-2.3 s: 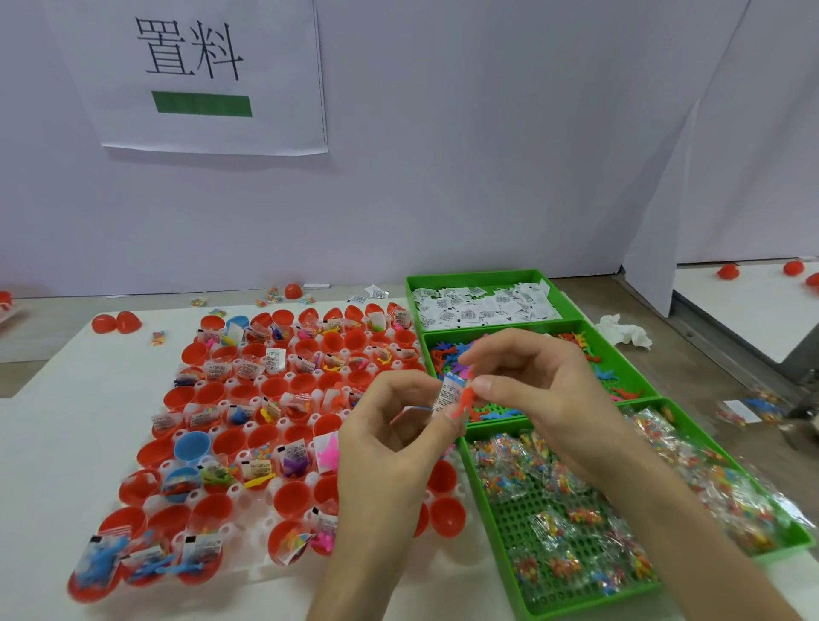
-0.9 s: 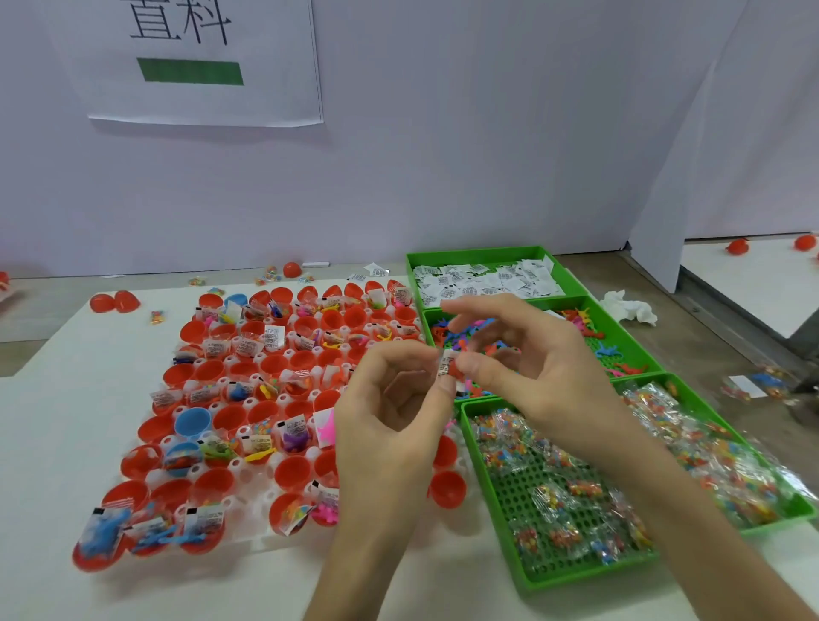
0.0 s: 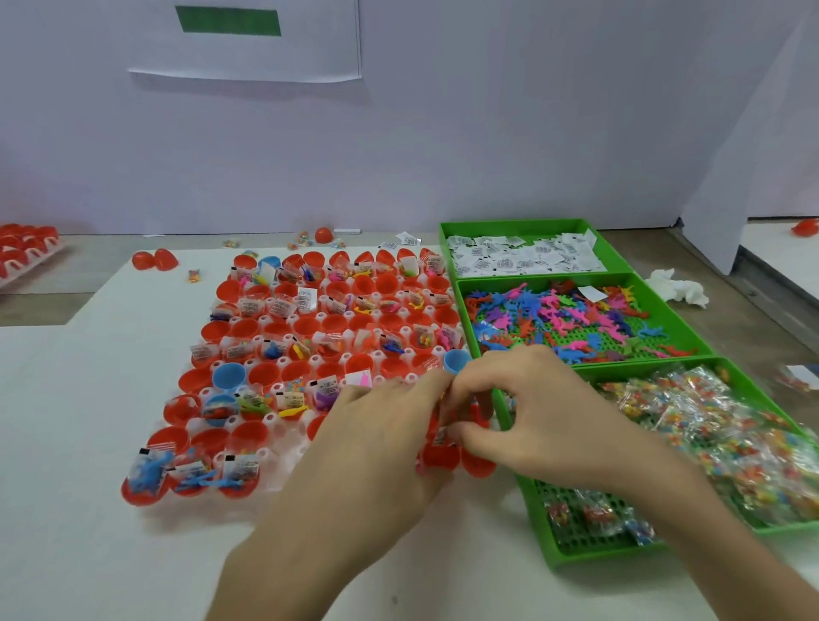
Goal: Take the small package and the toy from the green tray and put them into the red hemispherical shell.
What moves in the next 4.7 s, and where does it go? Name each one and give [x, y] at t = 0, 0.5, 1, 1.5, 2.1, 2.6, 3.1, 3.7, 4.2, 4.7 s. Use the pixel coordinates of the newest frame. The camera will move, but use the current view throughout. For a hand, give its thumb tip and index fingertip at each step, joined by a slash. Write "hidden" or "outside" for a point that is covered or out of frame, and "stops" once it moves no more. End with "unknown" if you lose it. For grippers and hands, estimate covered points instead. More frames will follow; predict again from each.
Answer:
small packet bundle with orange toy: [443, 434] [440, 445] [435, 452] [439, 451] [444, 449] [444, 449] [444, 449] [444, 449] hidden hidden
clear candy packet: hidden hidden hidden hidden hidden hidden [615, 397] [570, 371] [527, 339] hidden
small white printed sachet: hidden hidden hidden hidden hidden hidden [571, 246] [568, 246] [548, 315] [532, 321]
left hand: [470, 448]/[474, 391] [463, 446]/[471, 360] [468, 449]/[475, 345] [588, 470]/[607, 359] [604, 464]/[620, 444] [618, 432]/[656, 428] [603, 389]/[642, 393] [560, 353]/[569, 348] [530, 325]/[519, 312] [528, 321]/[516, 308]
right hand: [454, 430]/[442, 427] [450, 446]/[424, 436] [436, 450]/[430, 430] [574, 272]/[567, 290] [588, 281]/[579, 288] [544, 270]/[561, 270] [567, 250]/[558, 258] [564, 232]/[560, 236] [556, 320]/[553, 290] [574, 282]/[568, 271]

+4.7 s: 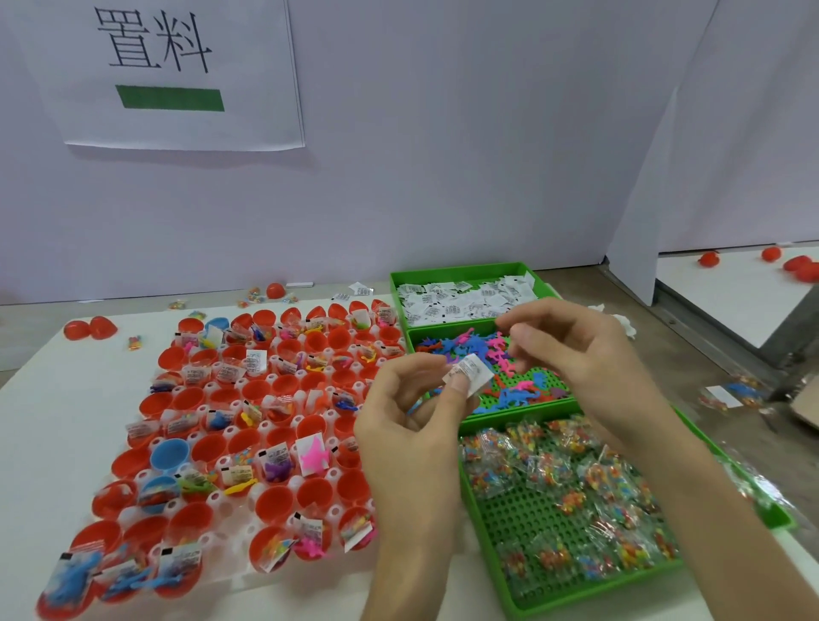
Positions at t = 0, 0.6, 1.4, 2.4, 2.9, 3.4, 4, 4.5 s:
clear candy packet: hidden hidden [462, 388] [436, 463] [438, 502] hidden hidden hidden
small white printed sachet: [470, 375] [448, 375] [459, 379] [437, 459] [438, 500] [440, 498] stops
small blue plastic toy: hidden hidden [475, 381] [445, 468] [445, 507] [442, 510] [459, 515] [449, 507]
left hand: [466, 375]/[454, 364] [444, 371]/[439, 362] [463, 378]/[475, 358] [436, 462]/[437, 389] [453, 492]/[444, 410] [448, 486]/[443, 429] [448, 489]/[443, 402] [446, 485]/[445, 410]
right hand: [506, 334]/[499, 325] [512, 380]/[506, 373] [481, 379]/[480, 353] [446, 452]/[451, 448] [436, 491]/[435, 490] [437, 498]/[427, 498] [446, 455]/[451, 445] [450, 506]/[437, 474]

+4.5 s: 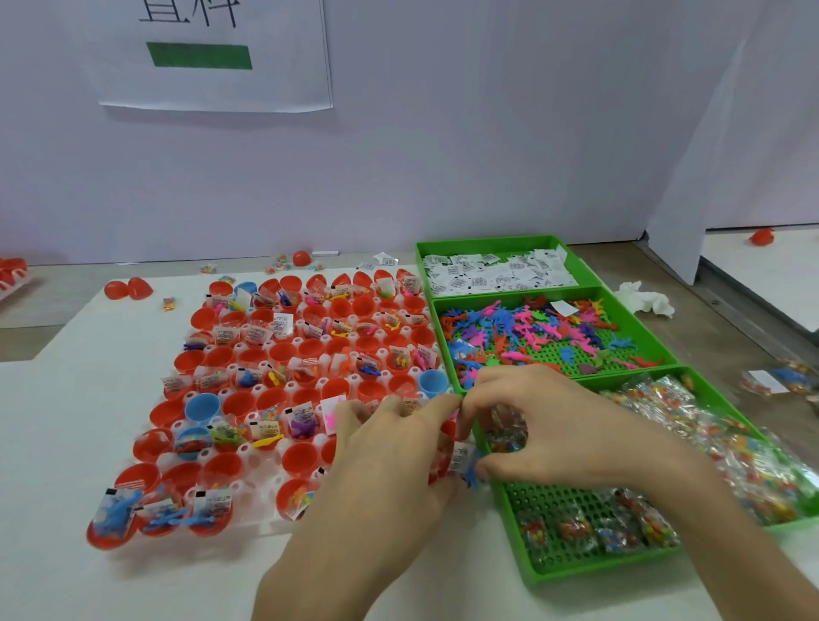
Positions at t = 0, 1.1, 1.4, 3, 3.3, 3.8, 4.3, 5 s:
left hand: [468, 451]/[470, 377] [455, 429]/[461, 409] [458, 432]/[460, 413] [454, 428]/[461, 421] [451, 430]/[467, 422] [454, 389]/[472, 396] outside [448, 605]/[461, 538]
right hand: [471, 471]/[459, 440] [455, 449]/[473, 443] [466, 465]/[477, 450] [458, 473]/[468, 446] [459, 473]/[469, 444] [453, 421]/[484, 419] [490, 340]/[503, 361] [419, 492]/[392, 463]

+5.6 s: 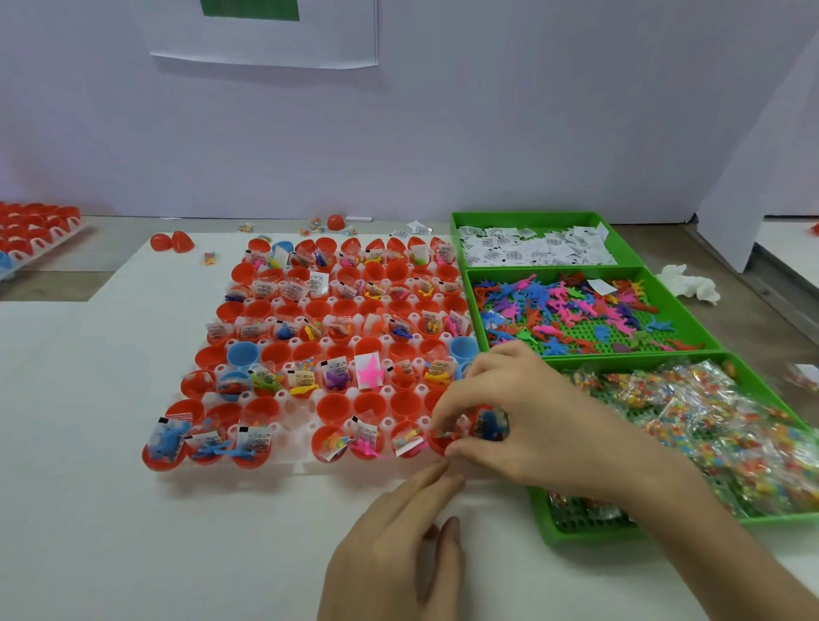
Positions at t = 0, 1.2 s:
left hand: [466, 530]/[485, 487] [478, 552]/[494, 538]
right hand: [439, 452]/[431, 431] [458, 459]/[437, 384]

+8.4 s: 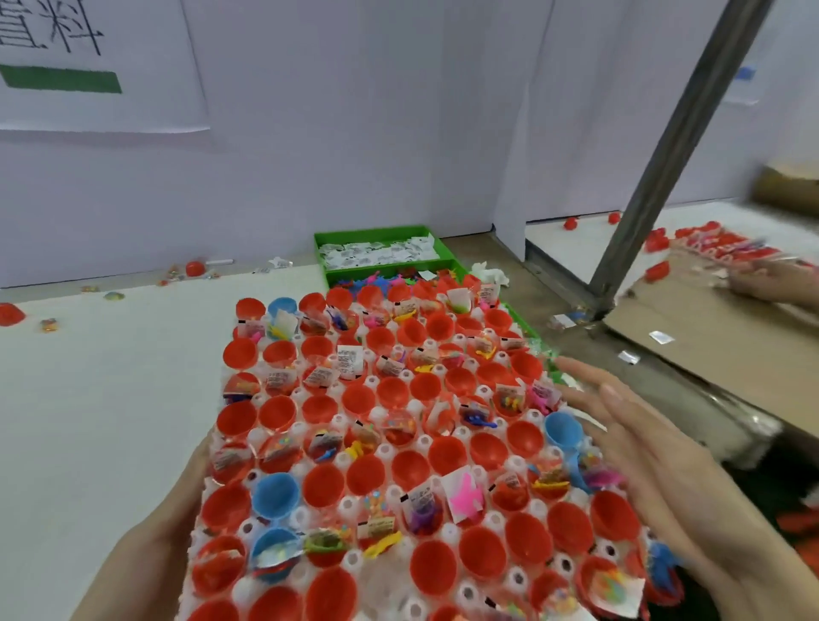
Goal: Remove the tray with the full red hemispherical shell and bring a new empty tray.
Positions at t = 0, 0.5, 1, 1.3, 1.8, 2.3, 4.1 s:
white tray of red shells: hidden hidden hidden hidden hidden [703, 383] [672, 306]

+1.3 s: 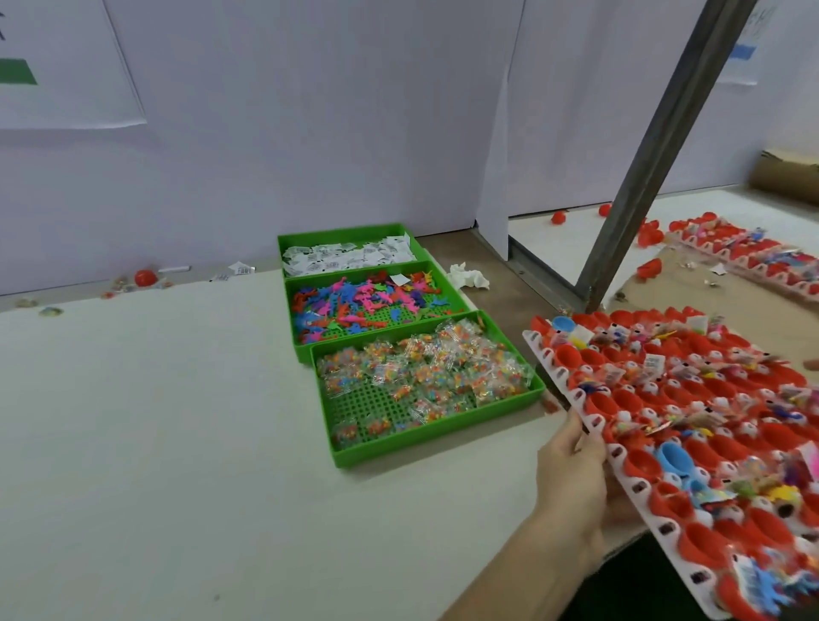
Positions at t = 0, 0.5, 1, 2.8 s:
white tray of red shells: hidden hidden [698, 395] [664, 310]

